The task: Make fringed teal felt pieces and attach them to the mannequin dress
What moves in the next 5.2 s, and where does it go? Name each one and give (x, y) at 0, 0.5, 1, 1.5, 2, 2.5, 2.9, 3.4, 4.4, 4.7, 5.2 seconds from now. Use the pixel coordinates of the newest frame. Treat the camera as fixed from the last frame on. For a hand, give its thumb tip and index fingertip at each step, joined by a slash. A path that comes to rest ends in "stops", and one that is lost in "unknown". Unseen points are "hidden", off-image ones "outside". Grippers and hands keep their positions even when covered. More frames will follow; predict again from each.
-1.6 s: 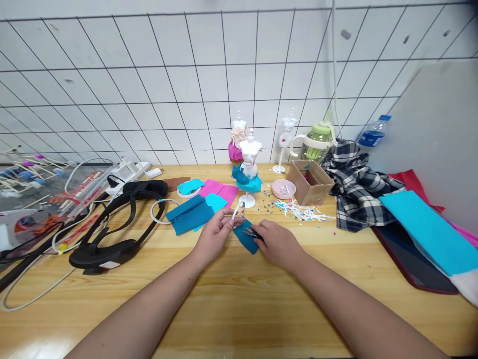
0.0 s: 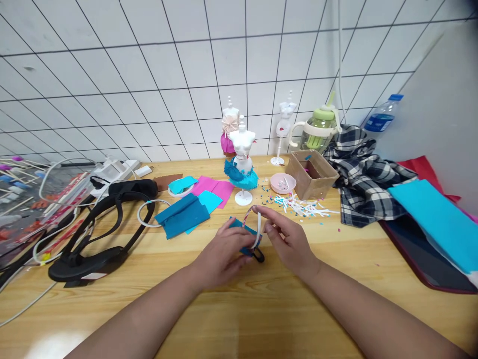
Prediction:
thin white tape roll: (253, 228) (237, 228) (238, 228) (240, 226) (235, 225) (206, 205) (206, 214) stops
short white tape strip: hidden hidden hidden hidden hidden hidden (251, 236) (255, 234) (247, 230) (248, 224) (247, 229)
left hand: (249, 256)/(257, 246) (244, 245)/(250, 241) (245, 246)/(251, 241) (245, 246)/(252, 237) (237, 234)/(239, 236) (211, 212)/(211, 209) (242, 233)/(245, 235) (249, 234)/(248, 242) (246, 232)/(248, 233) (241, 230)/(245, 231) (248, 232)/(251, 232)
right hand: (266, 228)/(254, 211) (248, 247)/(247, 228) (252, 242)/(256, 240) (261, 230)/(258, 233) (261, 232)/(259, 236) (268, 226)/(268, 230) (260, 233)/(261, 237) (269, 220)/(268, 222) (251, 236)/(243, 233) (251, 240)/(238, 231) (253, 235)/(244, 229)

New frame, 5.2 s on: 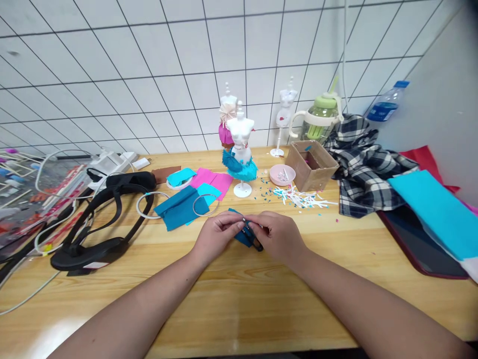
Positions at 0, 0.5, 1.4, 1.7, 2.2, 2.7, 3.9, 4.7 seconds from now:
short white tape strip: (245, 219) (245, 215) (246, 225) (246, 215) (248, 222) (245, 219) (251, 225) (271, 202)
left hand: (246, 222)/(249, 222) (238, 220)/(243, 223) (245, 227)/(248, 227) (241, 223)/(247, 224) (248, 228)/(253, 225) (243, 224)/(247, 226) (245, 230)/(248, 232) (240, 229)/(240, 228)
right hand: (251, 225)/(242, 220) (252, 232)/(236, 223) (251, 229)/(244, 225) (251, 231)/(240, 222) (253, 228)/(248, 225) (252, 232)/(240, 224) (260, 226)/(258, 226) (291, 203)/(279, 193)

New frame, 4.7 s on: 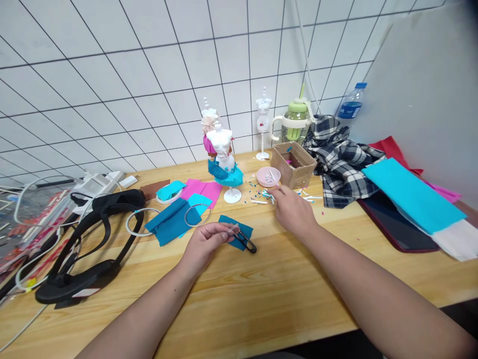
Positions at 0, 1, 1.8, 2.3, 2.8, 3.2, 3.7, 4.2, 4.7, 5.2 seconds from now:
black thread snips: (246, 241) (246, 241) (246, 241) (246, 241) (246, 241) (236, 237) (265, 204) (275, 204) stops
left hand: (230, 234)/(231, 234) (229, 232)/(229, 234) (231, 250)/(241, 249) (250, 256)/(250, 242) (257, 251)/(258, 236) (223, 224)/(223, 223) (231, 233)/(235, 227) (241, 244)/(240, 236) (240, 247)/(242, 248) (238, 242)/(241, 242)
right hand: (278, 203)/(266, 194) (253, 222)/(244, 221) (249, 249)/(250, 253) (266, 213)/(265, 215) (269, 211)/(267, 212) (244, 242)/(249, 235) (275, 208)/(273, 203) (252, 231)/(250, 229) (247, 243)/(245, 242) (246, 239)/(247, 241)

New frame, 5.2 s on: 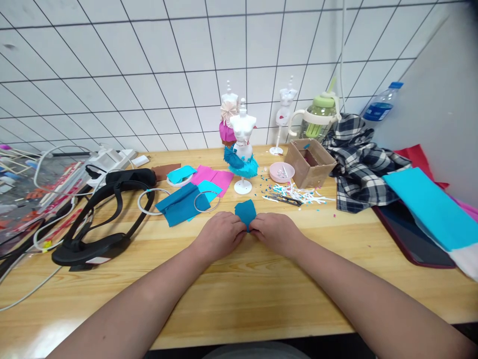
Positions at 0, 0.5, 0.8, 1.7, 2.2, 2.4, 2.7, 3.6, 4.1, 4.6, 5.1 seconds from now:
small teal felt piece: (245, 214) (243, 214) (245, 219) (246, 220) (246, 219) (246, 218) (246, 218) (249, 218) (251, 218) (251, 224) (249, 225)
left hand: (246, 232)/(248, 232) (249, 234)/(248, 231) (248, 236)/(249, 234) (246, 230)/(241, 228) (246, 236)/(246, 238) (244, 234)/(248, 236) (247, 238)/(251, 227) (246, 225)/(246, 222) (247, 227)/(250, 227) (246, 228)/(248, 226) (247, 226)/(248, 221)
right hand: (253, 230)/(254, 233) (254, 230)/(253, 231) (255, 234)/(251, 227) (254, 228)/(247, 219) (258, 225)/(253, 217) (254, 240)/(249, 229) (256, 228)/(247, 227) (254, 223)/(250, 215) (258, 225)/(254, 217) (258, 228)/(250, 222) (256, 224)/(251, 218)

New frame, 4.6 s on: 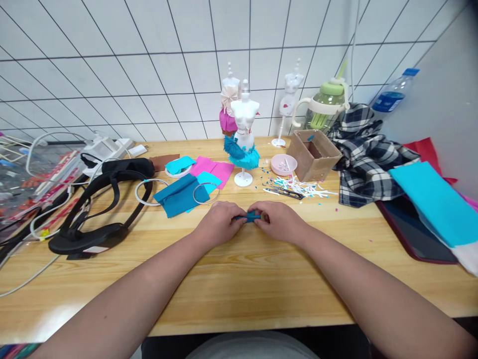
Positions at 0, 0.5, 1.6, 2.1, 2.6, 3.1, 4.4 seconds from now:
small teal felt piece: (250, 216) (249, 217) (240, 232) (250, 224) (252, 215) (254, 220) (247, 208)
left hand: (245, 220)/(248, 219) (247, 218)/(248, 213) (247, 215)/(251, 232) (258, 226)/(253, 229) (253, 218)/(250, 218) (255, 227)/(255, 220) (251, 211)/(247, 211)
right hand: (258, 220)/(250, 215) (256, 217)/(250, 211) (256, 222)/(249, 226) (251, 213)/(251, 213) (254, 216)/(250, 206) (256, 217)/(254, 218) (250, 215)/(253, 214)

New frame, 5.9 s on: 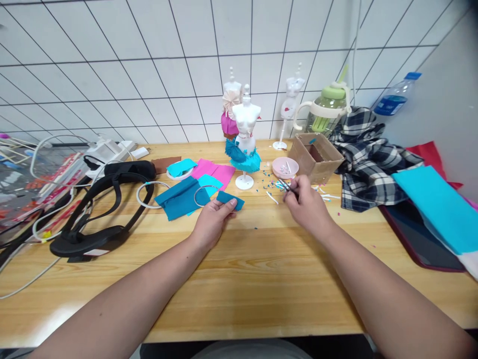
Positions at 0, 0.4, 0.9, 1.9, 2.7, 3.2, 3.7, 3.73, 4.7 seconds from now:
small teal felt piece: (231, 201) (229, 201) (234, 203) (232, 201) (239, 206) (240, 207) (240, 207) stops
black thread snips: (288, 187) (247, 221) (245, 220) (251, 214) (252, 218) (253, 217) (250, 219) stops
left hand: (238, 201)/(235, 202) (237, 199)/(236, 202) (242, 202)/(240, 204) (240, 201)/(239, 202) (246, 208)/(246, 207) (246, 210)/(247, 210) (246, 208)/(247, 208) (246, 208)/(246, 208) (245, 205)/(244, 207)
right hand: (286, 193)/(287, 189) (243, 229)/(248, 237) (241, 230)/(244, 234) (251, 220)/(256, 231) (253, 217)/(259, 232) (252, 218)/(262, 232) (252, 219)/(263, 233) (252, 218)/(263, 233) (247, 222)/(247, 228)

